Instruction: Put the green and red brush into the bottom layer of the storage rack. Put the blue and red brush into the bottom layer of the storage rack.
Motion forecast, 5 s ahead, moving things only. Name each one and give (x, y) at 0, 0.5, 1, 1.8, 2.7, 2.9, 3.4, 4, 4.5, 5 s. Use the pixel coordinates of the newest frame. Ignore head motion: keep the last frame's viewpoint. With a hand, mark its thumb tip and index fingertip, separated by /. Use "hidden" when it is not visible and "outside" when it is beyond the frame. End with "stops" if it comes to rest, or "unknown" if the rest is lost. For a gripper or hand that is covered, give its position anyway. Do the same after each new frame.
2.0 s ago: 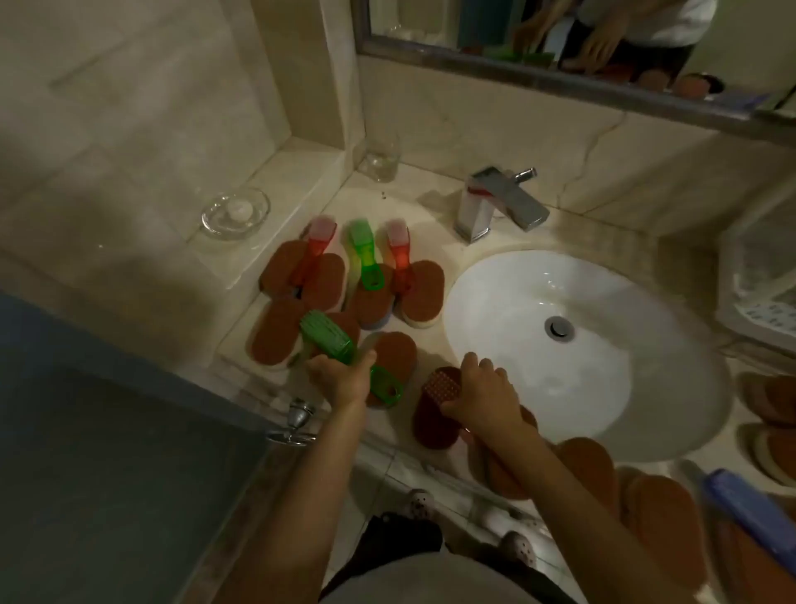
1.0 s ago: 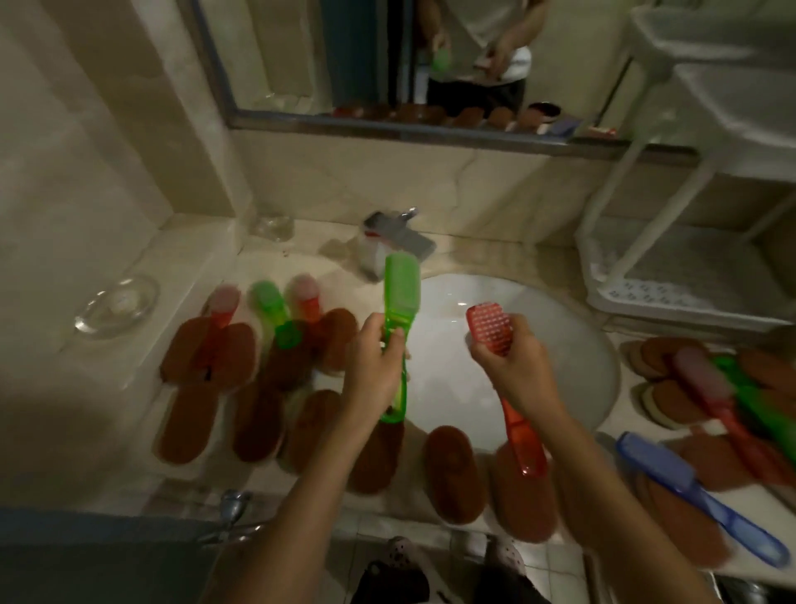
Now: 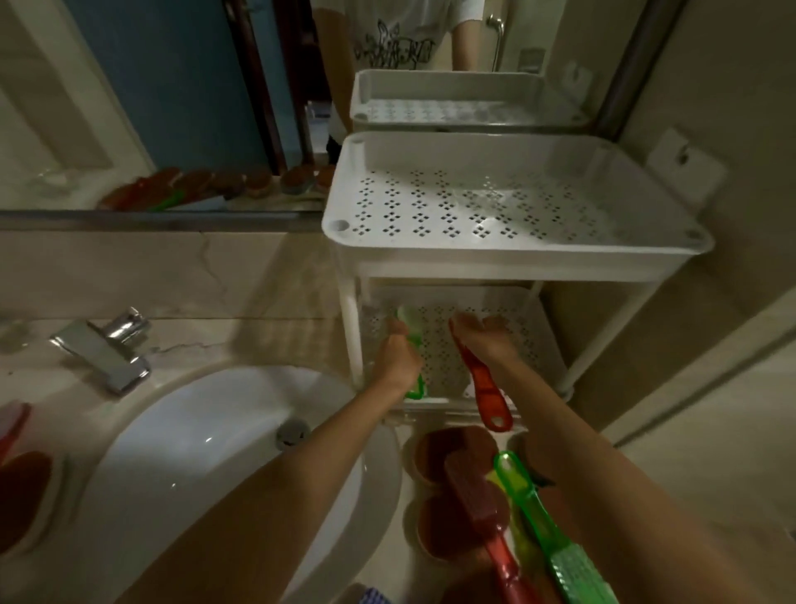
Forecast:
green brush: (412, 352) (397, 328) (384, 320) (383, 335) stops
red brush: (480, 376) (438, 347) (409, 344) (410, 337) stops
blue brush: (373, 597) (373, 597) (373, 597) (373, 597) outside outside (461, 531) (460, 382) (444, 362) (440, 363)
red brush: (490, 529) (490, 529) (490, 529) (490, 529) (496, 518) (499, 516) (519, 463) (512, 361) (491, 342) (476, 347)
left hand: (402, 344)/(403, 325) (395, 343)/(392, 343) (385, 339)/(379, 326) (398, 373)/(401, 367) outside outside (435, 535)/(457, 508) (448, 367)/(462, 364) (438, 342)/(464, 318) (411, 391)/(424, 345)
right hand: (454, 316)/(465, 326) (443, 322)/(444, 321) (409, 342)/(418, 328) (460, 393)/(458, 370) (505, 566)/(516, 535) (510, 565)/(521, 537) (512, 489)/(527, 473) (518, 368)/(521, 367) (498, 336)/(496, 340) (481, 335)/(478, 338)

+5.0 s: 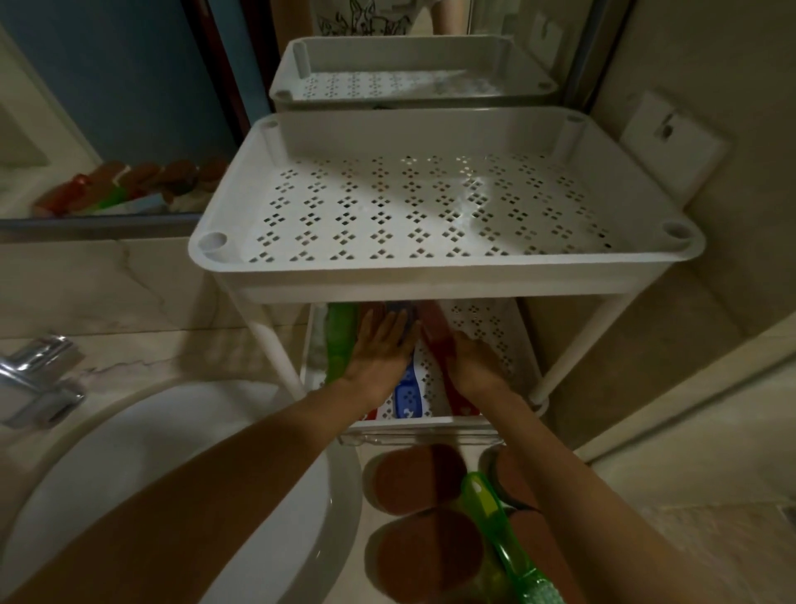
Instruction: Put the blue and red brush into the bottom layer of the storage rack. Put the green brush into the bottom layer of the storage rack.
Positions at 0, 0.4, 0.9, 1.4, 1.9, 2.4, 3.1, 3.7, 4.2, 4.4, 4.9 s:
blue brush: (407, 371) (402, 363) (400, 355) stops
green brush: (507, 544) (507, 544) (518, 569) (477, 496) (221, 520) outside outside outside (261, 599) (398, 591) (475, 417)
green brush: outside outside outside outside outside outside outside outside outside (288, 595) (370, 391)
left hand: (373, 406)/(388, 352) (396, 350)/(399, 307) (422, 391)/(425, 342) (402, 477)/(410, 435) (82, 556)/(111, 546) outside outside outside outside (262, 595)/outside (362, 388)/(365, 418)
right hand: (449, 340)/(448, 342) (435, 347)/(438, 349) (477, 450)/(488, 438) (485, 538)/(493, 510) (190, 575)/(182, 522) outside outside outside outside outside (482, 427)/(473, 433)

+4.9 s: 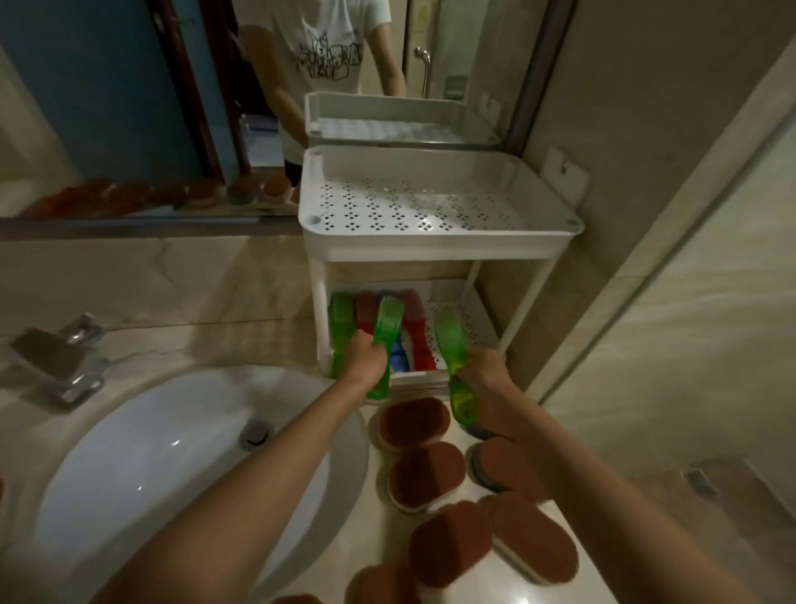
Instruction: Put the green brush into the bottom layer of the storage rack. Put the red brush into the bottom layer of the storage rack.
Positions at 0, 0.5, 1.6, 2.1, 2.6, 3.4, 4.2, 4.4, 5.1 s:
green brush: (456, 364) (441, 333) (466, 329) (459, 329) (455, 320) stops
green brush: (384, 342) (375, 327) (439, 329) (438, 330) (436, 327) (436, 318) stops
left hand: (376, 343)/(384, 358) (370, 327)/(377, 329) (426, 330)/(431, 328) (433, 353)/(438, 341) (432, 353)/(440, 337) (174, 447)/(193, 413) outside outside outside
right hand: (462, 371)/(456, 374) (444, 328)/(438, 339) (472, 314)/(471, 317) (463, 321)/(468, 323) (463, 327)/(467, 316) (269, 414)/(254, 403) outside outside outside

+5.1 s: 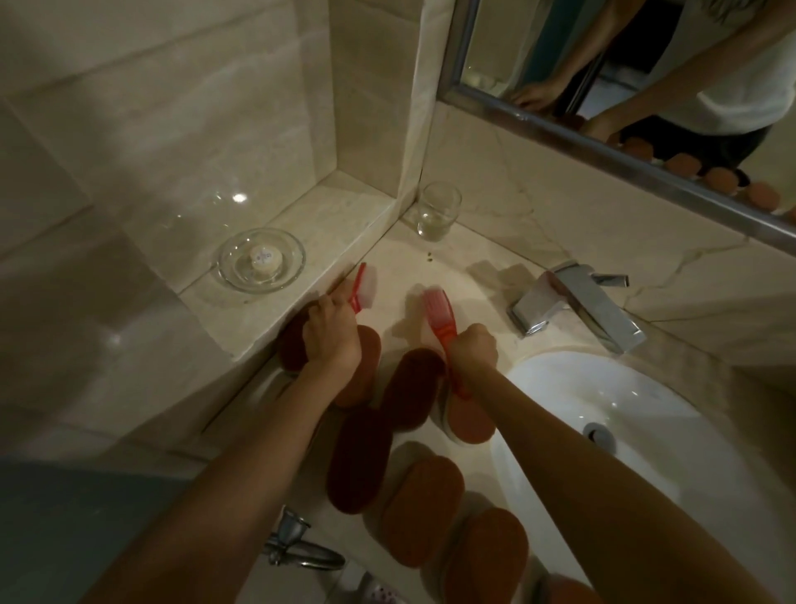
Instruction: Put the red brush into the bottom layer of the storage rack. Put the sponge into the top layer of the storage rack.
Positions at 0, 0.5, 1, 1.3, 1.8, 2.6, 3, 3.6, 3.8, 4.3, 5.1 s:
red brush: (356, 300) (495, 369) outside outside outside outside outside outside outside outside outside
red brush: (448, 336) (570, 417) outside outside outside outside outside outside outside outside outside
left hand: (340, 315)/(335, 290) (461, 364)/(458, 355) outside outside outside outside outside outside outside outside outside
right hand: (450, 327)/(454, 341) (565, 425)/(563, 407) outside outside outside outside outside outside outside outside outside

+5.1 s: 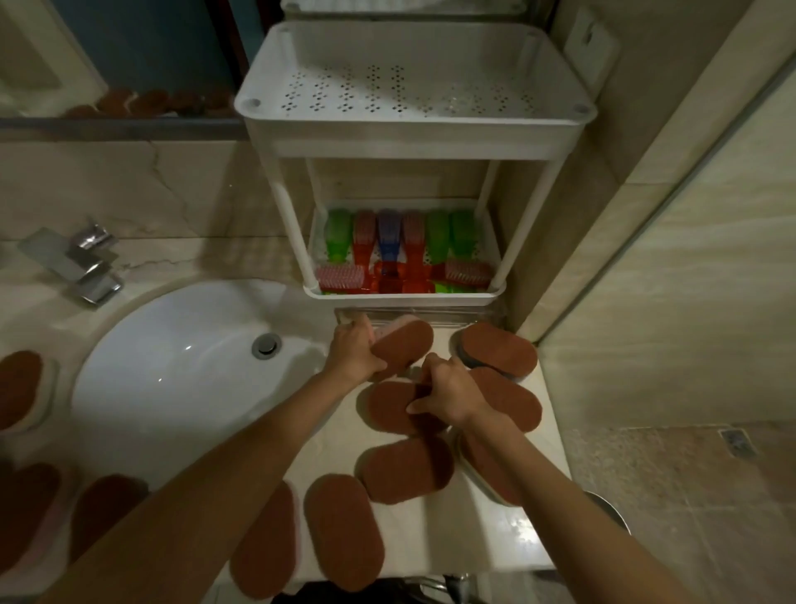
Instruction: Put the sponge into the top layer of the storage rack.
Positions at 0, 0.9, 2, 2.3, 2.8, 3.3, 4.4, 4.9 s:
brown and pink oval sponge: (398, 345) (283, 151) (341, 81) (318, 60) (320, 52) (318, 49) (312, 60) (312, 60)
brown and yellow oval sponge: (403, 407) (385, 243) (399, 84) (377, 68) (375, 52) (374, 54) (377, 61) (377, 61)
brown and pink oval sponge: hidden hidden hidden hidden hidden hidden (176, 542) (195, 535)
brown and pink oval sponge: (265, 542) hidden hidden hidden hidden hidden (289, 510) (287, 505)
left hand: (384, 364)/(371, 338) (280, 227)/(230, 171) (325, 99)/(342, 71) (320, 73)/(323, 42) (330, 70)/(322, 30) (325, 47)/(314, 16) (171, 531)/(148, 488) (194, 572)/(167, 518)
right hand: (409, 403)/(421, 375) (393, 266)/(426, 227) (413, 70)/(405, 62) (364, 63)/(384, 59) (351, 56)/(384, 54) (357, 51)/(383, 34) (231, 554)/(280, 506) (246, 562)/(274, 512)

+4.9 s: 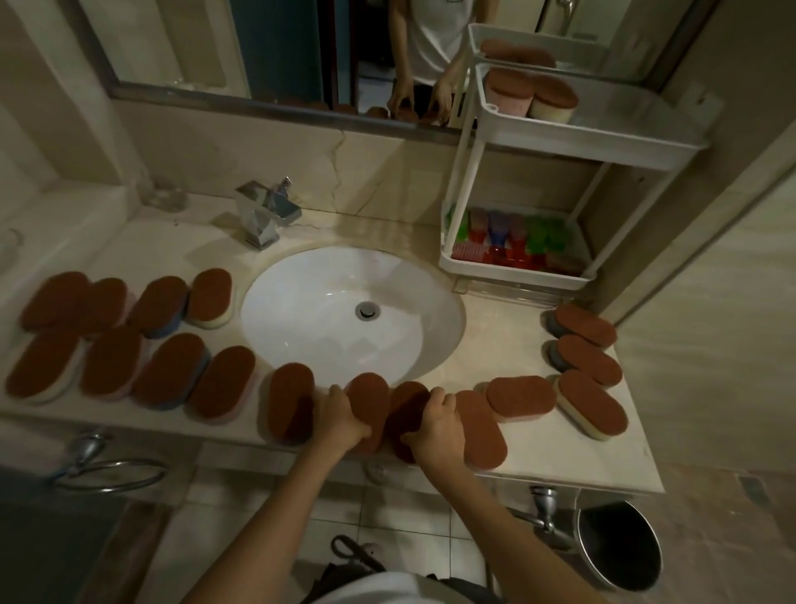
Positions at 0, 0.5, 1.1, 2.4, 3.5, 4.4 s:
brown and pink oval sponge: (367, 410) (370, 394) (507, 142) (570, 50) (647, 77) (637, 98)
brown and pink oval sponge: (408, 420) (407, 400) (563, 157) (595, 108) (600, 100) (598, 100)
left hand: (372, 432)/(342, 397) (372, 398)/(338, 370) (513, 142)/(483, 116) (572, 28)/(532, 33) (595, 114)/(594, 87) (597, 109)/(593, 83)
right hand: (409, 432)/(429, 402) (415, 401)/(427, 371) (564, 157)/(601, 147) (617, 69)/(626, 62) (635, 102)/(650, 70) (618, 127)/(626, 90)

